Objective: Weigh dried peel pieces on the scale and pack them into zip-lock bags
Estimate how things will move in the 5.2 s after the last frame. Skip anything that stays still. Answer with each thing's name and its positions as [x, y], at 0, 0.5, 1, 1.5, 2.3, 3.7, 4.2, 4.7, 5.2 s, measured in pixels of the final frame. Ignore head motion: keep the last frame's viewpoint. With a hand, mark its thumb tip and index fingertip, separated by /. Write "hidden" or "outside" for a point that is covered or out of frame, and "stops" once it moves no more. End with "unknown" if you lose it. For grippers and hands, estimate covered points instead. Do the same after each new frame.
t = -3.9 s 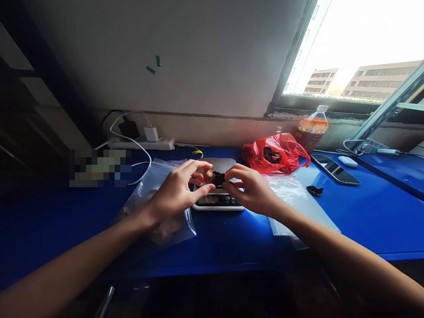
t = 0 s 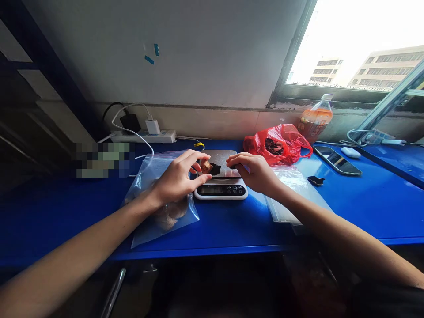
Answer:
large tan and dark dried peel: [211, 168] [211, 168] [211, 168] [212, 169] [211, 169] [216, 163] stops
small brown dried peel fragment: hidden hidden [239, 159] [231, 156] [237, 164] [260, 156] [256, 167] stops
left hand: [211, 176]/[211, 160] [211, 176]/[211, 161] [212, 176]/[211, 161] [212, 176]/[211, 162] [211, 177]/[212, 163] [219, 170]/[219, 155] [219, 165]/[215, 152] [218, 165]/[217, 156] [218, 166]/[218, 158]
right hand: [237, 165]/[227, 170] [236, 169]/[226, 172] [245, 161]/[234, 165] [235, 167]/[229, 166] [232, 169]/[225, 167] [268, 165]/[257, 170] [265, 177]/[256, 186] [261, 175]/[253, 184] [259, 173]/[252, 180]

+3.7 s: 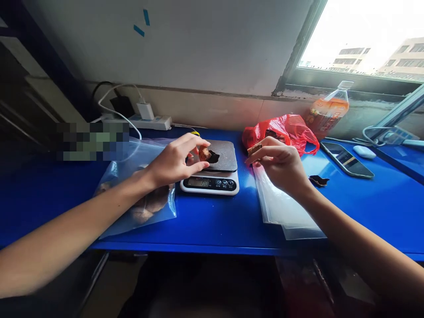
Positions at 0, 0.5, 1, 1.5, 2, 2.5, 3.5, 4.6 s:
small brown dried peel fragment: [254, 150] [247, 163] [245, 162] [245, 160] [245, 162] [244, 164] [212, 156] hidden
dark curled dried peel: [319, 181] [319, 181] [319, 181] [319, 181] [319, 181] [319, 181] hidden [216, 155]
left hand: [208, 163]/[209, 147] [208, 158]/[206, 143] [207, 157]/[208, 147] [207, 159]/[209, 149] [206, 156]/[209, 150] [206, 158]/[213, 154] [216, 162]/[219, 160] [196, 142]/[201, 142]
right hand: [262, 161]/[248, 166] [257, 175]/[245, 184] [252, 172]/[241, 182] [251, 170]/[242, 177] [241, 170]/[232, 167] [243, 174]/[231, 177] [270, 172]/[253, 158] [220, 150]/[220, 143]

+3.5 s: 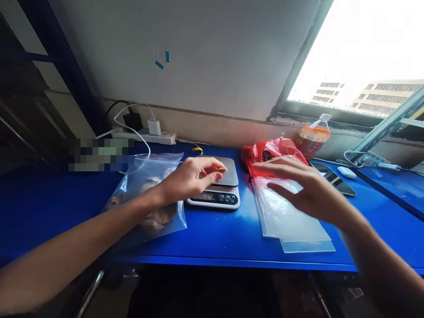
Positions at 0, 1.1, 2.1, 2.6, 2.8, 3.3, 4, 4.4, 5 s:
small brown dried peel fragment: [221, 170] hidden [206, 156] stops
left hand: [224, 175]/[226, 173] [204, 156]/[206, 157] [197, 167]/[199, 160] [176, 147]/[179, 138] [180, 156]/[184, 146] [181, 166]/[187, 157] stops
right hand: [270, 186]/[257, 173] [224, 164]/[224, 158] [266, 145]/[268, 156] [277, 147]/[281, 157] [282, 153]/[277, 153] [272, 163]/[270, 165] [276, 166]/[271, 166] [275, 165]/[274, 167] [275, 141]/[270, 138]

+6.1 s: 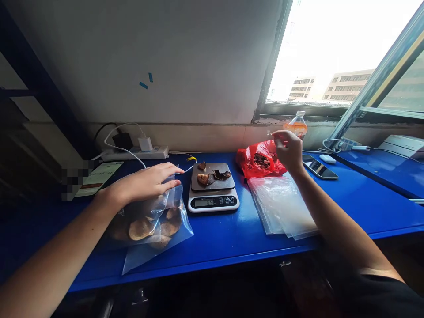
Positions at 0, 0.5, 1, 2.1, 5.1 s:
dark dried peel piece: hidden hidden [287, 135] [222, 174] [222, 174]
left hand: [182, 182]/[185, 174] [183, 185]/[186, 177] [183, 186]/[186, 178] [184, 189]/[186, 183] [208, 215]/[224, 208]

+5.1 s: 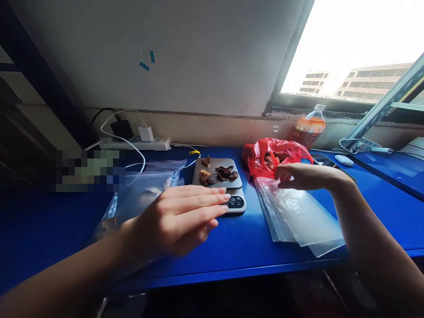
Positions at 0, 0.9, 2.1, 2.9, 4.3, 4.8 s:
clear zip-lock bag: [297, 215] [295, 213] [246, 269] [242, 265] [227, 241] [224, 247]
left hand: [212, 222]/[232, 216] [207, 212]/[221, 207] [217, 230]/[210, 243] [205, 255]/[215, 256] unknown
right hand: [278, 185]/[281, 186] [270, 179]/[271, 186] [226, 229]/[226, 237] [231, 240]/[230, 247] [230, 236]/[229, 267] [222, 284]/[194, 281]

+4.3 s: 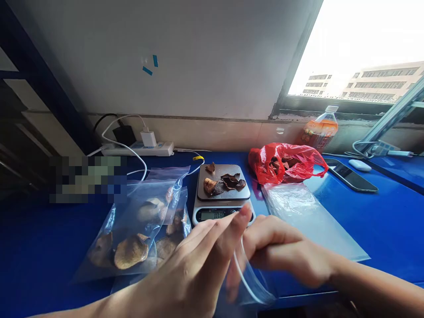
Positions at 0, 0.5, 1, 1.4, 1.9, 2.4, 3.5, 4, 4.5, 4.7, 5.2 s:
dark curled dried peel: [238, 185] [238, 185] [238, 185] [237, 183] [235, 181] [234, 179] [227, 186] [231, 183] [230, 191] [228, 190] hidden
dark dried peel piece: [227, 180] [227, 180] hidden hidden hidden [226, 179] [223, 185] [229, 182] [226, 191] [225, 190] hidden
dark dried peel piece: [234, 179] [234, 179] [234, 179] [233, 179] [233, 178] [232, 177] [229, 183] [232, 178] [232, 188] [230, 188] hidden
clear zip-lock bag: [242, 278] [238, 288] [212, 252] [152, 204] [161, 213] [166, 207] [167, 213] [172, 212] [173, 215] [172, 216] [174, 223]
right hand: [244, 270]/[245, 315] outside [248, 203]/[240, 211] [214, 184]/[207, 185] [201, 175]/[189, 167] [229, 185]/[227, 175] [235, 181]/[230, 184] [238, 178]/[231, 180] [236, 186]/[230, 185] [237, 184]/[230, 182] [214, 192]/[203, 196]

